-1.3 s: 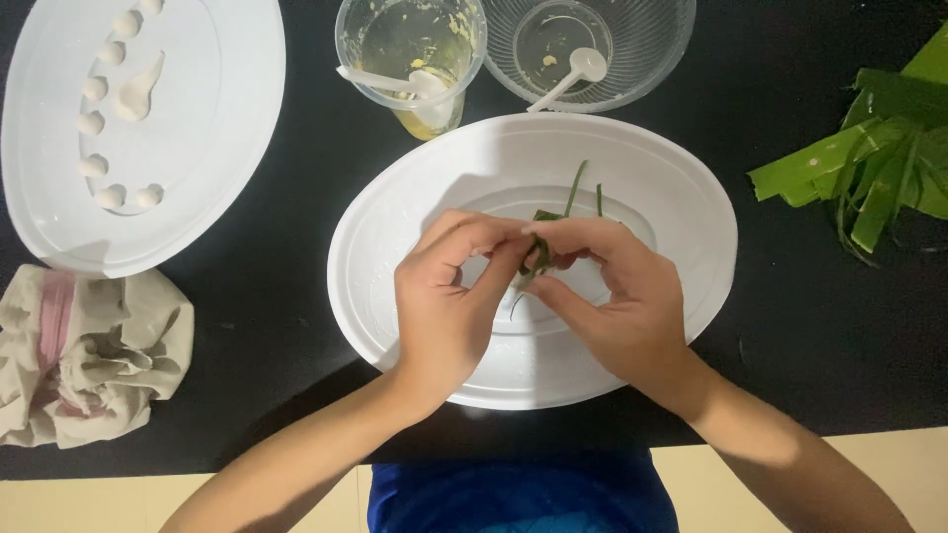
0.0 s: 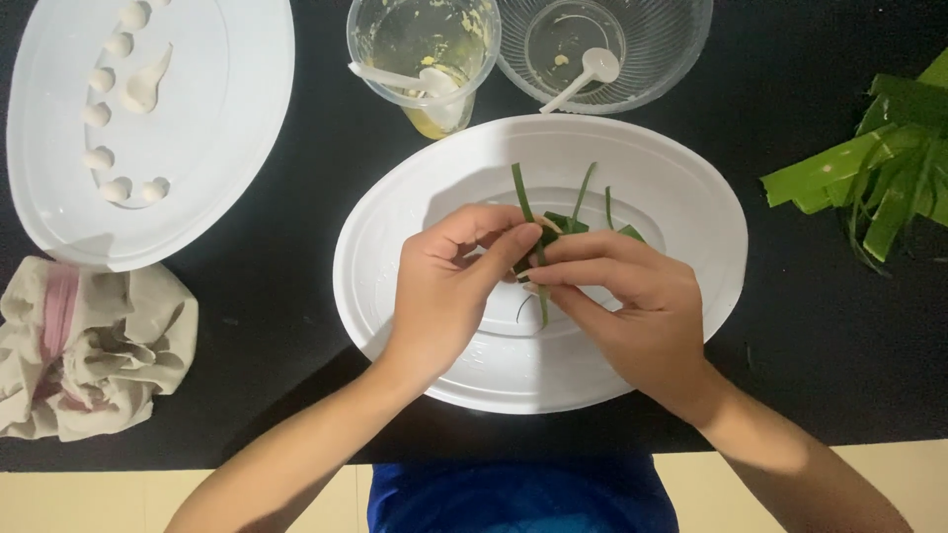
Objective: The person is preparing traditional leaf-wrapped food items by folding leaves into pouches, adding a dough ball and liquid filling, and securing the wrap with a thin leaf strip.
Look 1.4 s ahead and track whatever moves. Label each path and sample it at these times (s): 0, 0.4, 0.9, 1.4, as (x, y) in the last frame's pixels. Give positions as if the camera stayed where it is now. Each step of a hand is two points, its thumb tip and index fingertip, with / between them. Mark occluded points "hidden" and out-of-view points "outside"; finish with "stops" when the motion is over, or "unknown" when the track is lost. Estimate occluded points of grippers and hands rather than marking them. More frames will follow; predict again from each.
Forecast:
left hand: (529, 232)/(539, 229) (516, 221)/(524, 221) (499, 207)/(508, 215) (484, 198)/(495, 203)

